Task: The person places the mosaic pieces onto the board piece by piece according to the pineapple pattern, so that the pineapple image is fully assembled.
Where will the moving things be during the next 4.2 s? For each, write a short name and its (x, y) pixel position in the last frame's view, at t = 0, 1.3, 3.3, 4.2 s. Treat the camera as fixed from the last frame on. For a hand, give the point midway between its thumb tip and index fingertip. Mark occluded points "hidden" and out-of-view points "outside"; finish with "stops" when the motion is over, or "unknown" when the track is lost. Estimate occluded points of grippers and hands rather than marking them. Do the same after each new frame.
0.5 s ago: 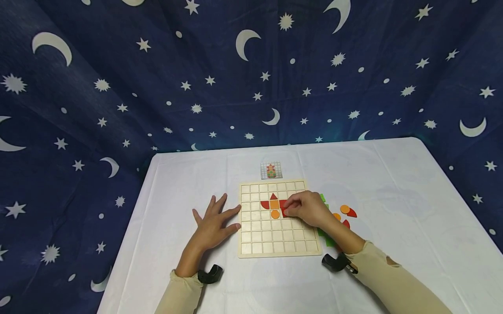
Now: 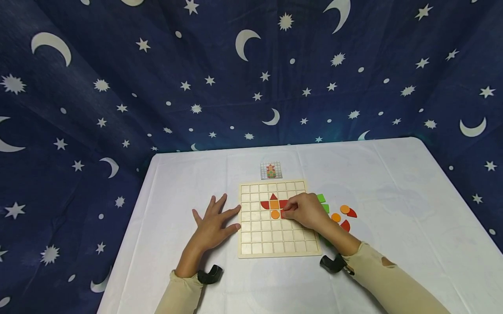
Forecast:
red quarter-circle tile: (352, 213) (352, 213) (345, 197) (288, 200)
right hand: (285, 215) (292, 213) (342, 203) (289, 199)

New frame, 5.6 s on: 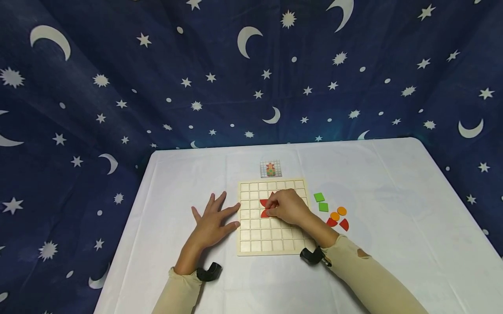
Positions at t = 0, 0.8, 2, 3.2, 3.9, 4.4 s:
green square tile: (319, 197) (319, 197) (319, 197) (289, 217) (276, 223) (276, 224)
right hand: (267, 213) (267, 215) (321, 195) (293, 216) (280, 224) (280, 224)

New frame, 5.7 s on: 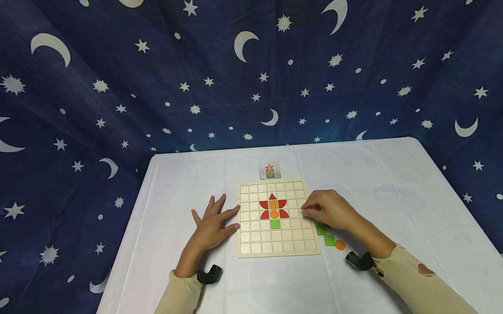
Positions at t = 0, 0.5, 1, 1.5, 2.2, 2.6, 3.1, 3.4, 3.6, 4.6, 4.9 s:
orange round tile: (341, 212) (340, 211) (342, 211) (329, 201) (290, 221) (285, 224) stops
right hand: (304, 214) (342, 211) (345, 214) (327, 205) (293, 220) (286, 224) (287, 225) (288, 226) (290, 225) (330, 216) (337, 219)

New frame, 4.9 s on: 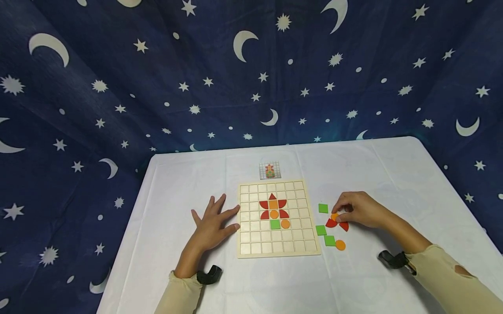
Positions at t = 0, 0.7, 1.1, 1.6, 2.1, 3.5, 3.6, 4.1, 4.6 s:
orange round tile: (335, 216) (299, 206) (273, 217) (265, 224) stops
right hand: (337, 219) (298, 208) (274, 218) (264, 225) (265, 225) (275, 220) (281, 214) (321, 218) (342, 246)

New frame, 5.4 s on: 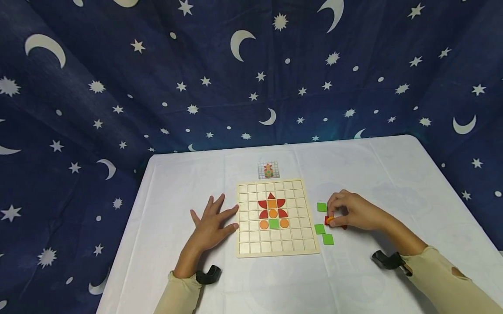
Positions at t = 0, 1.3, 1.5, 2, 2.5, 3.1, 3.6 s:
orange round tile: (329, 221) (277, 231) (276, 233) stops
right hand: (332, 225) (277, 234) (276, 235) (277, 236) (280, 238) (309, 203) (323, 209)

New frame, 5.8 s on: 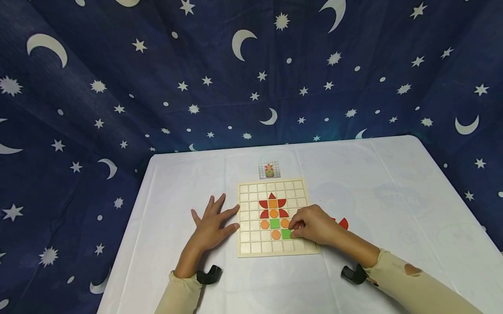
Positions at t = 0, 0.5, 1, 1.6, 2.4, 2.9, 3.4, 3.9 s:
green square tile: (329, 240) (329, 240) (329, 240) (326, 238) (329, 219) (328, 212) (314, 217) (278, 230)
green square tile: (321, 230) (321, 230) (321, 230) (321, 230) (323, 211) (321, 203) stops
red quarter-circle tile: (332, 220) (332, 220) (332, 220) (332, 220) (335, 210) (335, 208) (335, 206) (335, 204)
right hand: (292, 236) (294, 236) (317, 229) (325, 238) (332, 221) (331, 215) (316, 220) (280, 231)

